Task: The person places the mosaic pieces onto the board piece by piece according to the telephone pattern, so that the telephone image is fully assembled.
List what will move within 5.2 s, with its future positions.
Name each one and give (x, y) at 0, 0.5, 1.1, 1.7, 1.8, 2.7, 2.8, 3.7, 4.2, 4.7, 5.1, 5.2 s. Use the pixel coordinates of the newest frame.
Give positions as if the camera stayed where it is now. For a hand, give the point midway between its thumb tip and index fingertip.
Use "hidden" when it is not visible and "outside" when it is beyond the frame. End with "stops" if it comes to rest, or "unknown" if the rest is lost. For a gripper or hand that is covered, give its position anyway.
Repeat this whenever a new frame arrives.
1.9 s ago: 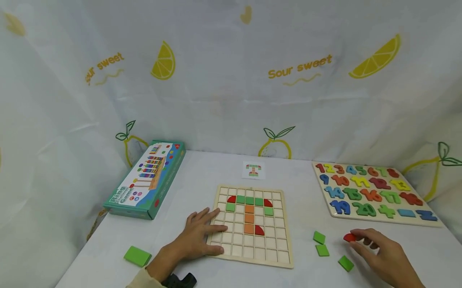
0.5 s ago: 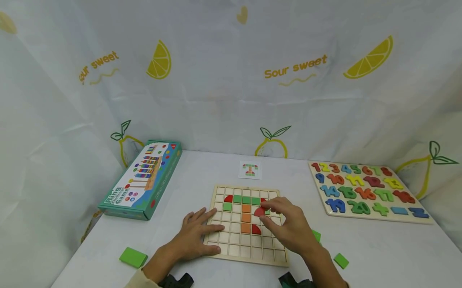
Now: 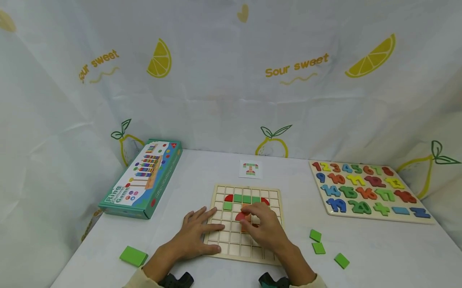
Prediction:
red quarter-circle tile: (240, 217) (236, 225) stops
green square tile: (341, 260) (341, 260) (341, 260) (341, 260) (341, 260) (341, 260) (341, 260) (331, 239) (291, 227) (263, 229) (258, 237) (258, 237)
right hand: (246, 218) (240, 225) (242, 227) (271, 218) (280, 220) (343, 258) (342, 262) (332, 242) (293, 230) (265, 233) (259, 241) (259, 242)

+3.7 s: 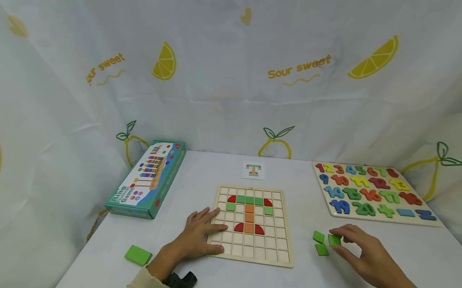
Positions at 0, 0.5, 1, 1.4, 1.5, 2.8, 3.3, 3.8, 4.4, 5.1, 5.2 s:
green square tile: (334, 240) (293, 227) (266, 230) (261, 238) stops
green square tile: (322, 250) (322, 250) (322, 250) (322, 250) (322, 250) (322, 250) (322, 250) (321, 248) (317, 232) (273, 222) (271, 222)
right hand: (335, 243) (296, 230) (267, 234) (262, 241) (262, 242) (298, 232) (323, 248) (324, 252) (319, 235) (276, 225) (274, 225)

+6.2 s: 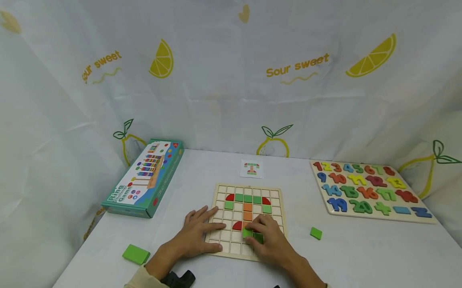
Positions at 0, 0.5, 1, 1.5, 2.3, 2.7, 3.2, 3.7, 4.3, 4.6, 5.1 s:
green square tile: (316, 233) (316, 233) (316, 233) (316, 233) (316, 233) (316, 233) (317, 232) (320, 223) (309, 215) (298, 213) (259, 220)
right hand: (250, 237) (250, 240) (255, 233) (281, 225) (317, 222) (317, 226) (318, 236) (322, 226) (311, 216) (299, 215) (259, 223)

